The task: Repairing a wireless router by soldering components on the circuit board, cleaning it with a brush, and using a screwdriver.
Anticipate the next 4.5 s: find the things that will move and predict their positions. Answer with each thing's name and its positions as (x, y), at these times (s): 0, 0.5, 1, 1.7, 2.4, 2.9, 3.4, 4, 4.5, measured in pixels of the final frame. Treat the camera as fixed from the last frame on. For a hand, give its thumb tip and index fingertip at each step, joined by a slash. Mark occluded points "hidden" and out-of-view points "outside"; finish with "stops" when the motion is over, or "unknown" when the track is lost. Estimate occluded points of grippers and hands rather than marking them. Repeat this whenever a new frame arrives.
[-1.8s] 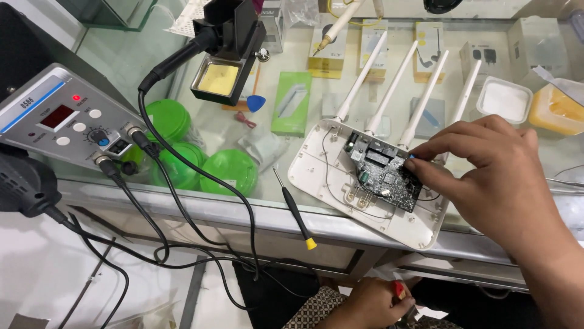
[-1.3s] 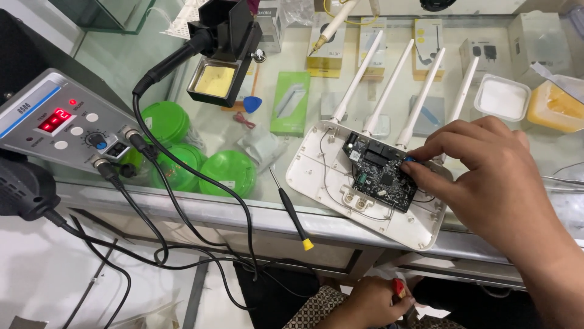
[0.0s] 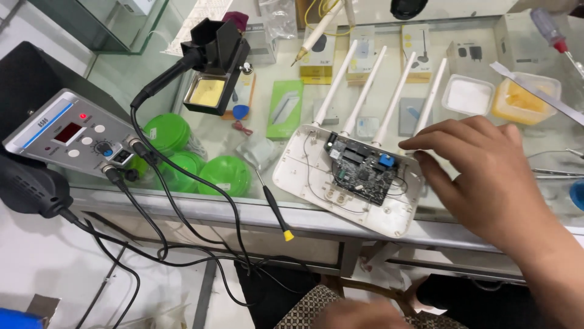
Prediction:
white router casing with four antennas: (349, 181) (361, 185) (359, 183) (357, 182) (357, 182) (364, 179) (369, 184) (364, 184) (361, 184)
wooden paintbrush with red tip: hidden (311, 136) (318, 137) (315, 131) (323, 133) (326, 130) (333, 139) (318, 194) (322, 220)
left hand: (393, 323)/(389, 324) (339, 139)/(313, 139) (334, 142)/(314, 147) (334, 144)/(310, 143) (350, 152)/(321, 140) (355, 146)/(329, 129) (358, 152)/(331, 145) (325, 199)/(341, 182) (330, 221)/(345, 192)
right hand: (419, 160)/(405, 149) (414, 184)/(417, 157) (383, 247)/(405, 144) (383, 244)/(397, 153) (384, 239)/(386, 160) (394, 230)/(392, 151) (388, 230)/(396, 154) (389, 229)/(395, 152) (389, 231)/(411, 160)

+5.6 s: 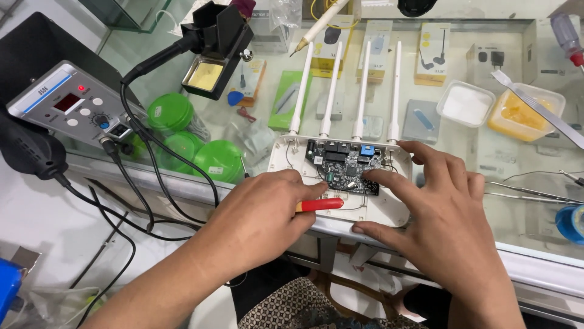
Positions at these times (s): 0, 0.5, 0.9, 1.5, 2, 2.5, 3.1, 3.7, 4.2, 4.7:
wooden paintbrush with red tip: (299, 207) (298, 206) (298, 205) (293, 214) (297, 222) (298, 216) (303, 185) (270, 104) (273, 113) (273, 113)
small black screwdriver with yellow cap: (245, 171) (245, 171) (245, 171) (245, 171) (245, 171) (245, 171) (245, 171) (245, 171) (262, 205) (238, 228)
left hand: (310, 214)/(328, 185) (310, 213)/(328, 185) (310, 213)/(329, 186) (306, 223)/(328, 185) (309, 226)/(327, 184) (307, 221)/(329, 185) (321, 194)/(329, 183) (286, 95)/(274, 77) (274, 199)/(247, 183) (236, 254)/(255, 238)
right hand: (358, 230)/(370, 177) (358, 229)/(380, 156) (356, 227)/(376, 155) (356, 228)/(372, 162) (357, 230)/(372, 163) (359, 233)/(374, 161) (506, 301)/(513, 278) outside/(384, 317) outside (464, 295)/(466, 287)

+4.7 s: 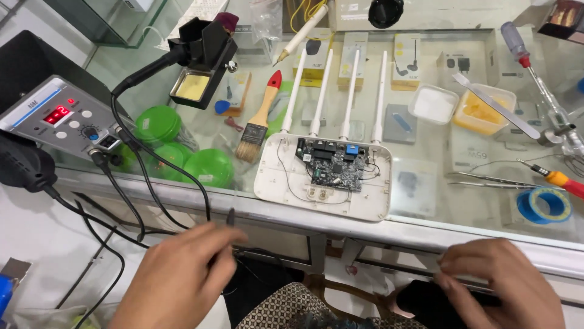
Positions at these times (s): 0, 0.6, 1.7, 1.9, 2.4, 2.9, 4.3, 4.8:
small black screwdriver with yellow cap: (230, 219) (261, 181) (305, 207) (300, 211) (273, 189) (279, 185) (333, 216) (333, 211)
left hand: (229, 252)/(247, 236) (274, 187)/(279, 180) (311, 227)/(324, 215) (306, 236)/(320, 219) (282, 185)/(284, 176) (280, 180)/(283, 173) (335, 216)/(336, 204) (339, 207)/(336, 192)
right hand: (442, 275)/(443, 268) (417, 201)/(425, 188) (358, 185)/(363, 138) (358, 186)/(368, 141) unknown

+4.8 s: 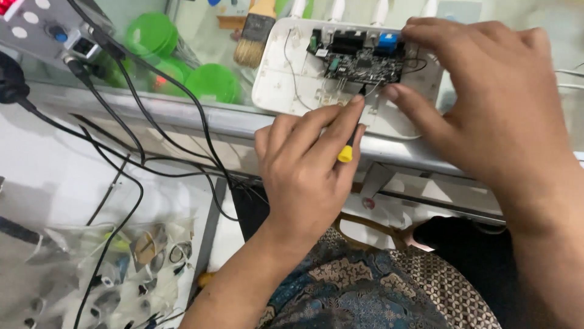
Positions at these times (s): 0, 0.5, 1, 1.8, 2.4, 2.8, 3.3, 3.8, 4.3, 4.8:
black circuit board: (361, 58) (364, 59) (370, 59) (359, 48) (351, 46) (351, 44) (350, 44) (354, 43) (347, 44) (344, 41)
small black screwdriver with yellow cap: (354, 123) (253, 189) (306, 77) (303, 105) (304, 105) (304, 109) stops
left hand: (362, 125)/(360, 100) (271, 171)/(299, 159) (318, 92)/(305, 60) (329, 74)/(318, 71) (328, 74)/(317, 70) (328, 75)/(318, 70) (330, 75)/(319, 67) (334, 78)/(321, 68) (333, 78)/(320, 68) (327, 78)/(317, 68)
right hand: (388, 92)/(405, 27) (400, 80)/(422, 50) (399, 71)/(431, 50) (371, 125)/(392, 85) (344, 95)/(385, 94) (348, 101)/(377, 89) (334, 111)/(362, 76) (343, 117)/(388, 93) (364, 114)/(381, 84) (356, 124)/(362, 93)

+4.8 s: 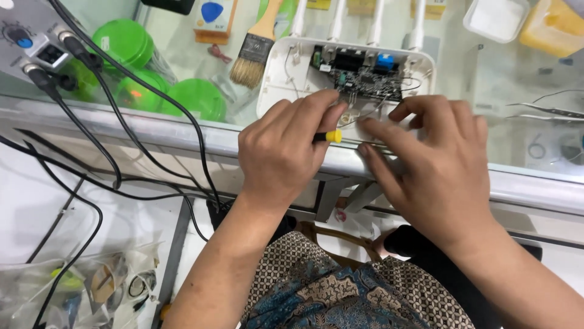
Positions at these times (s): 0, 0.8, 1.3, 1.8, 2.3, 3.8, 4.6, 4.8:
small black screwdriver with yellow cap: (321, 136) (313, 153) (312, 146) (311, 145) (309, 147) (316, 163) stops
left hand: (345, 107)/(334, 97) (330, 114)/(331, 100) (336, 115)/(334, 101) (327, 106)/(333, 108) (323, 109)/(332, 105) (304, 132)/(336, 110) (304, 135)/(342, 104) (305, 134)/(342, 105)
right hand: (361, 149)/(368, 120) (400, 150)/(412, 120) (405, 140)/(405, 108) (403, 146)/(406, 126) (401, 141)/(405, 113) (402, 139)/(401, 119) (400, 134)/(399, 109) (404, 136)/(404, 109)

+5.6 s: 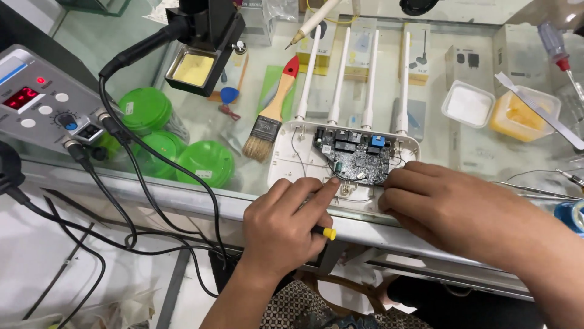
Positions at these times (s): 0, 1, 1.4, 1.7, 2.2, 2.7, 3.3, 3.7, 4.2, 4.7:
black circuit board: (358, 156) (368, 162) stops
small black screwdriver with yellow cap: (319, 230) (368, 189) (402, 154) (331, 116) (269, 83) stops
red and orange screwdriver: hidden outside outside outside outside outside (470, 122) (370, 203) (351, 197) (353, 198)
tiny dark screw: hidden hidden hidden hidden hidden hidden hidden (431, 210) (410, 202) (411, 206)
left hand: (307, 212)/(334, 183) (398, 156)/(405, 158) (446, 141)/(414, 144) (276, 34)/(265, 42) (421, 107)/(437, 82) outside (497, 105)/(470, 75) (366, 206)/(342, 185) (349, 196)/(325, 179) (355, 196)/(325, 183)
right hand: (388, 220)/(387, 211) (403, 166)/(399, 172) (436, 150)/(423, 148) outside outside outside (542, 230)/(547, 220) (435, 214)/(431, 201) (413, 207)/(413, 197) (413, 213)/(413, 204)

